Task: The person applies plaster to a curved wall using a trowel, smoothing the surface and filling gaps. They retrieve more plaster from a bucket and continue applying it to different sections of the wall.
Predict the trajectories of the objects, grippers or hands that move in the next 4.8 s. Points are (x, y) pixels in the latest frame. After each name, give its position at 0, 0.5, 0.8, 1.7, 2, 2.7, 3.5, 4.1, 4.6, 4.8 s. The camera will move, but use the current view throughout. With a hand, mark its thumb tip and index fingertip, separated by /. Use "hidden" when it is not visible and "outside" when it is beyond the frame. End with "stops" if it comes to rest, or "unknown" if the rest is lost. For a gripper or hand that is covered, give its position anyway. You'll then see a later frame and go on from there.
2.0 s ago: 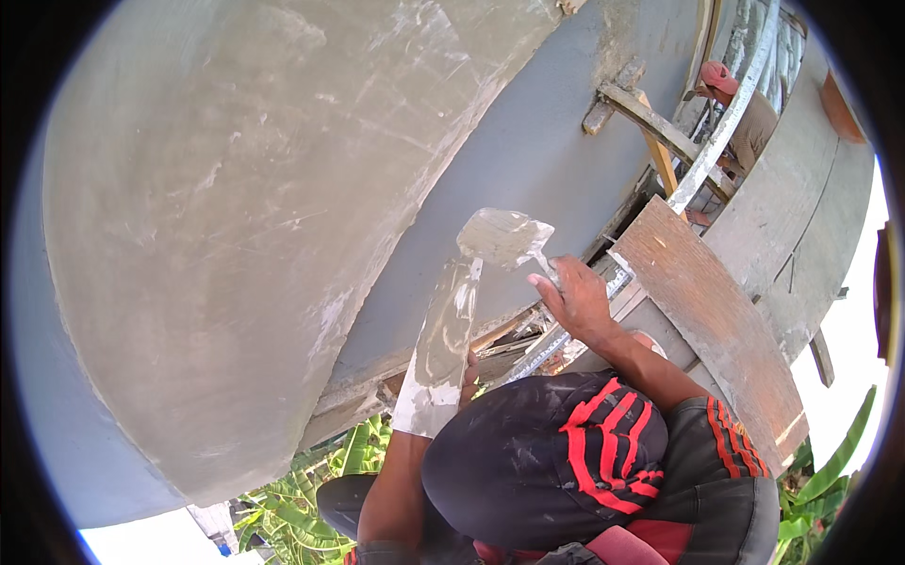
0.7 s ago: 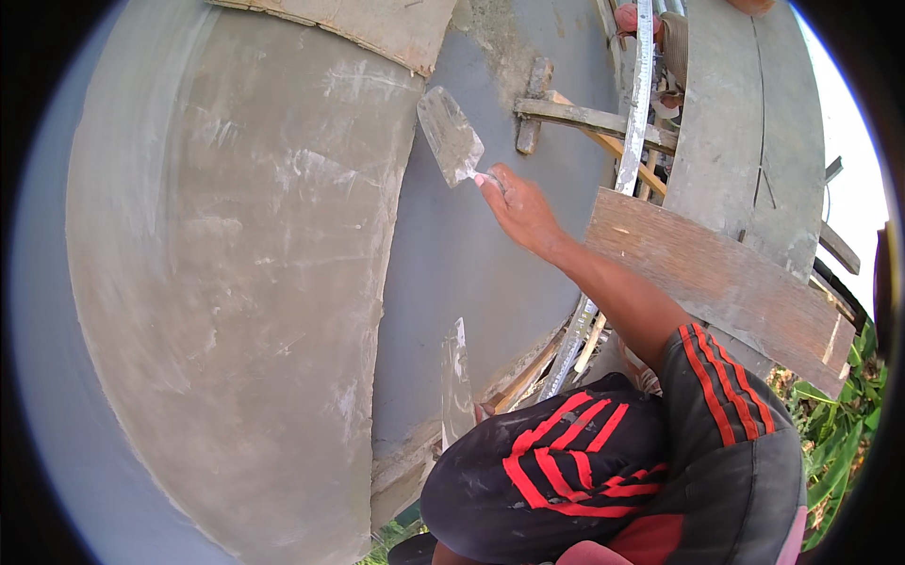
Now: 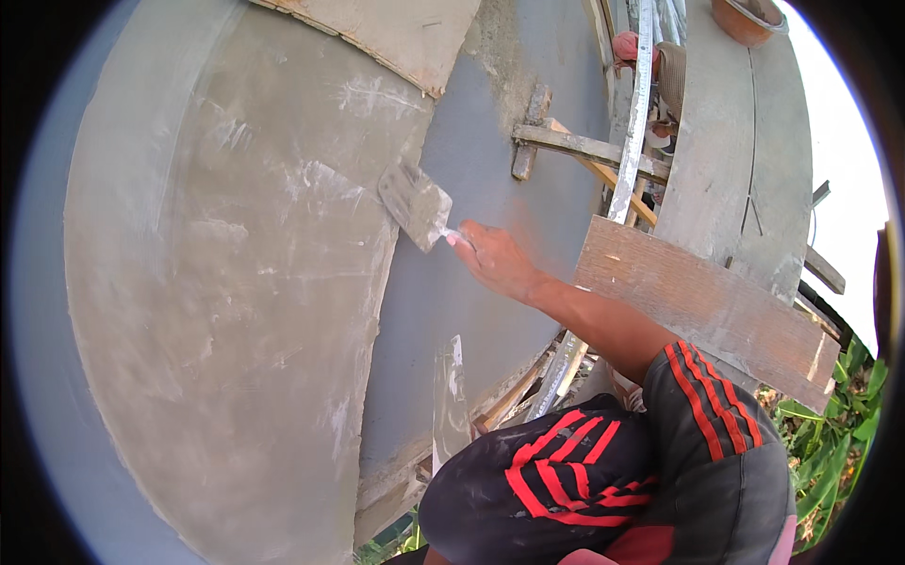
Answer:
pointed trowel with wooden handle: (420, 209) (535, 259) (575, 234) (671, 225) (664, 188) (701, 154) (763, 93) hidden outside (742, 3)
flat rectangular steel plastering float: (450, 403) (459, 390) (463, 372) (431, 423) (416, 447) (515, 506) hidden hidden hidden hidden
left hand: (447, 413)/(471, 410) (447, 401)/(469, 398) (446, 386)/(468, 384) (426, 419)/(443, 421) (397, 433)/(414, 435) (519, 511)/(520, 502) (568, 515)/(562, 507) (514, 493)/(510, 489) (395, 437)/(382, 427) (441, 311)/(428, 309)
right hand: (455, 247)/(466, 248) (538, 318)/(547, 306) (580, 305)/(591, 283) (681, 270)/(692, 251) (686, 259)/(700, 240) (658, 183)/(669, 159) (817, 143)/(832, 140) unknown

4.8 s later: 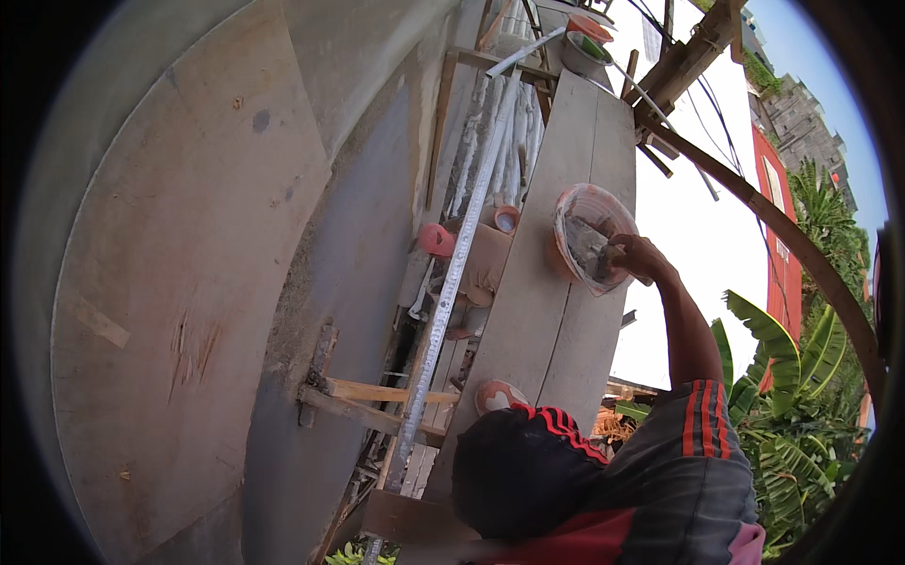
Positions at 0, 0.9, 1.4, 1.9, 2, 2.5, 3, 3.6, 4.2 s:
pointed trowel with wooden handle: (591, 249) (594, 253) (573, 240) (564, 238) (559, 230) (578, 135) (585, 132) stops
orange plaster-stained bucket: (591, 239) (592, 246) (579, 233) (575, 226) (575, 215) (598, 134) (593, 120) stops
left hand: outside (344, 526)/(329, 511) (413, 460)/(391, 446) (498, 493)/(472, 461) (497, 473)/(468, 441) (467, 418)/(430, 400) (458, 316)/(437, 323) (459, 131)/(438, 140) (439, 168)/(420, 177)
right hand: (611, 263)/(608, 245) (601, 192)/(595, 201) (615, 200)/(608, 211) (622, 235)/(612, 238) (621, 225)/(615, 229) (633, 151)/(629, 156) (618, 141)/(613, 143) (607, 79)/(601, 87) (591, 64)/(585, 72)

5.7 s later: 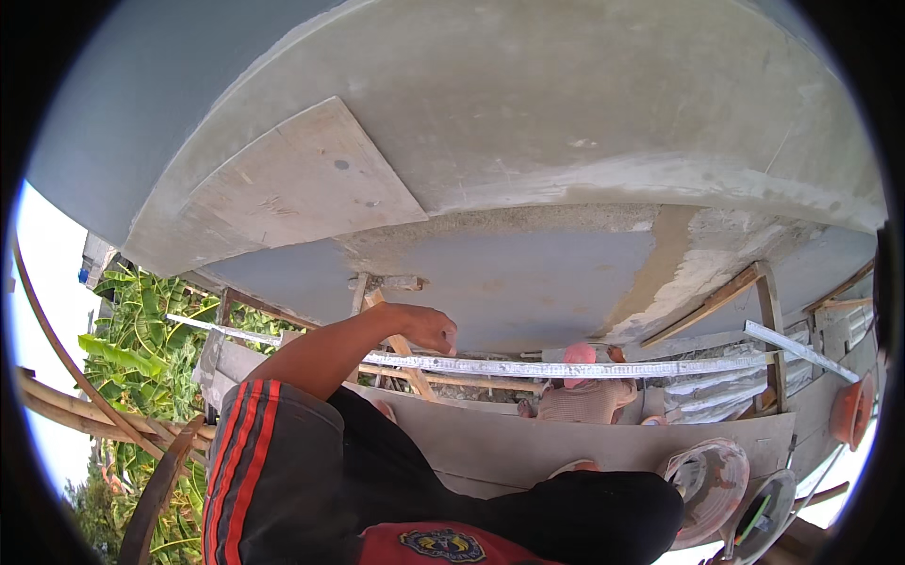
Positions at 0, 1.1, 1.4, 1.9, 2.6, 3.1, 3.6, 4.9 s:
steel claw hammer: hidden hidden hidden hidden (778, 464) (789, 460) (814, 366) (381, 247)
left hand: (452, 351)/(441, 342) (380, 202)/(308, 200) (390, 202)/(314, 203) (360, 201)/(308, 204) (300, 205)/(278, 196) (318, 214)/(291, 198) (350, 212)/(304, 209) (421, 208)/(347, 190)
right hand: (746, 539)/(739, 534) (412, 192)/(413, 210) (406, 196)/(424, 212) (805, 408)/(806, 420) (780, 474)/(780, 470) (790, 467)/(795, 465) (811, 363)/(822, 354) (402, 210)/(397, 225)

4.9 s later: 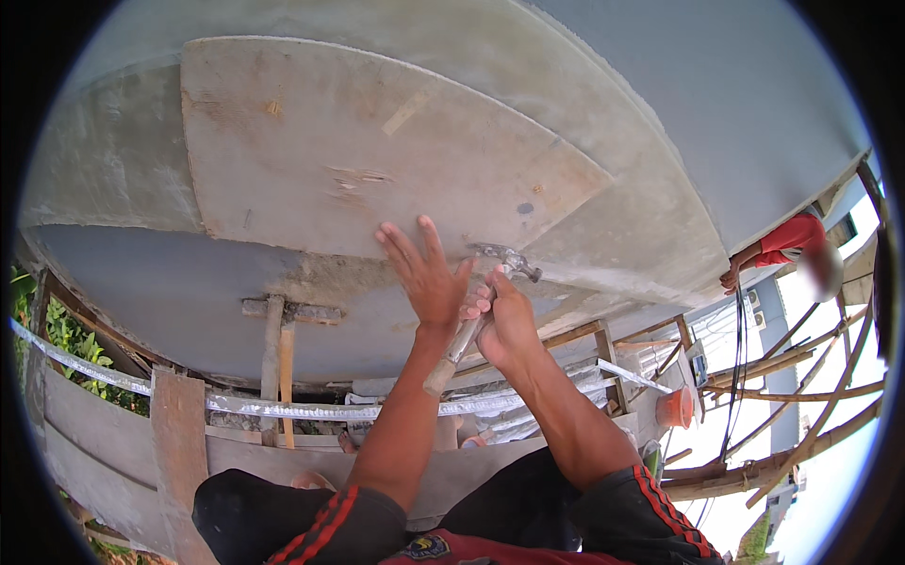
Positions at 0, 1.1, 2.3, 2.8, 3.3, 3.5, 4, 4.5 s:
steel claw hammer: (481, 301) (551, 305) (594, 481) (596, 328) (282, 285) (266, 269) (266, 277) (272, 274)
left hand: (470, 259)/(419, 212) (474, 261)/(418, 210) (450, 246)/(370, 204) (403, 237)/(384, 214) (408, 230)/(321, 204) (410, 230)/(324, 203) (413, 229)/(311, 218) (417, 234)/(313, 218)
right hand: (500, 268)/(489, 279) (565, 301)/(555, 328) (577, 492)/(575, 505) (575, 373)/(576, 370) (259, 288)/(273, 317) (245, 267)/(253, 299) (261, 261)/(256, 304) (265, 263)/(268, 305)

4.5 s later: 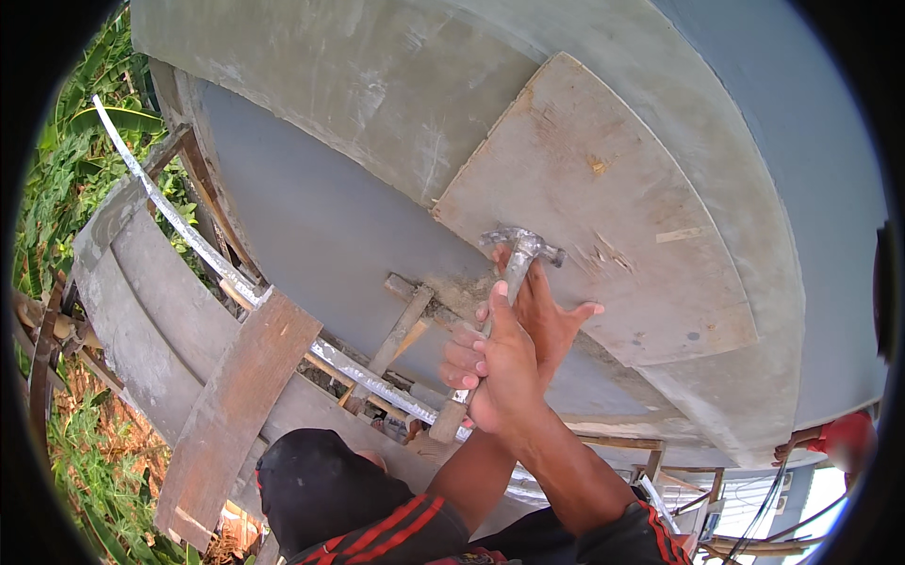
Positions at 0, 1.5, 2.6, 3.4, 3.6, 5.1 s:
steel claw hammer: (505, 292) (691, 494) (542, 551) hidden hidden hidden
plywood sheet: (605, 219) (593, 250) (561, 201) (595, 218) (591, 218) (750, 387)
left hand: (602, 311)/(529, 253) (578, 301)/(493, 239) (555, 268)/(477, 225) (593, 300)/(521, 293) (595, 300)/(525, 289) (414, 253)/(412, 258)
right hand: (506, 281)/(482, 315) (700, 499)/(692, 526) (537, 547)/(543, 543) (694, 265)/(727, 245) (693, 257)/(726, 242) (832, 469)/(846, 454)

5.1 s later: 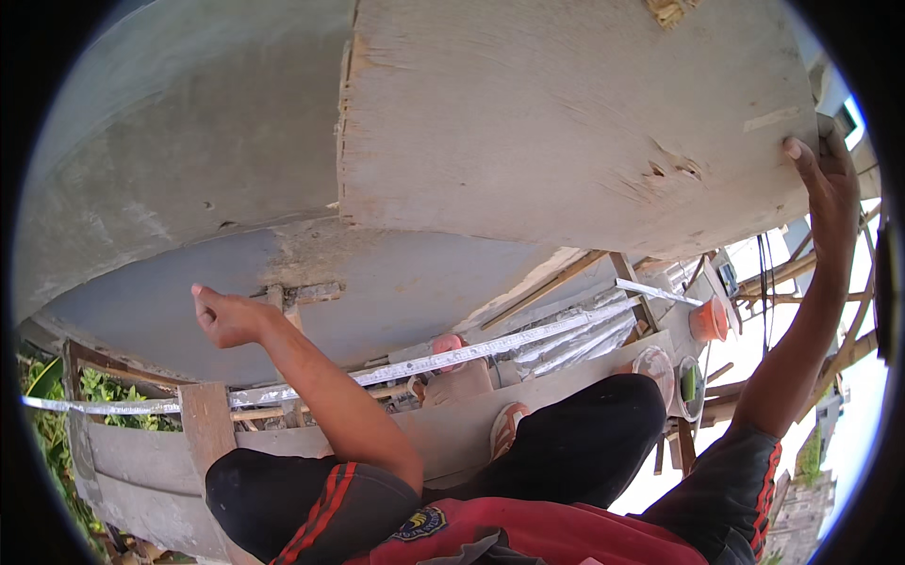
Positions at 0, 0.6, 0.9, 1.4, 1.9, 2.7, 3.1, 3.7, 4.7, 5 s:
pointed trowel with wooden handle: hidden (634, 385) (634, 385) (634, 385) (634, 385) (635, 379) (664, 394) (642, 424) (638, 462) (636, 419)
plywood sheet: (587, 120) (713, 274) (710, 293) (694, 328) (676, 333) stops
left hand: (193, 289)/(203, 290) (194, 267)/(208, 279) (207, 257)/(208, 270) (230, 277)/(214, 290) (222, 278)/(207, 288) (475, 335)/(469, 332) (613, 397)/(604, 398) (617, 358)/(610, 355) stops
right hand: (784, 128)/(790, 106) (764, 291)/(778, 283) (747, 305)/(753, 302) (717, 338)/(719, 333) (705, 352)/(707, 351) (635, 387)/(638, 390) (665, 435)/(659, 428) (646, 454)/(644, 459) (613, 469)/(617, 472) (633, 442)/(617, 457)

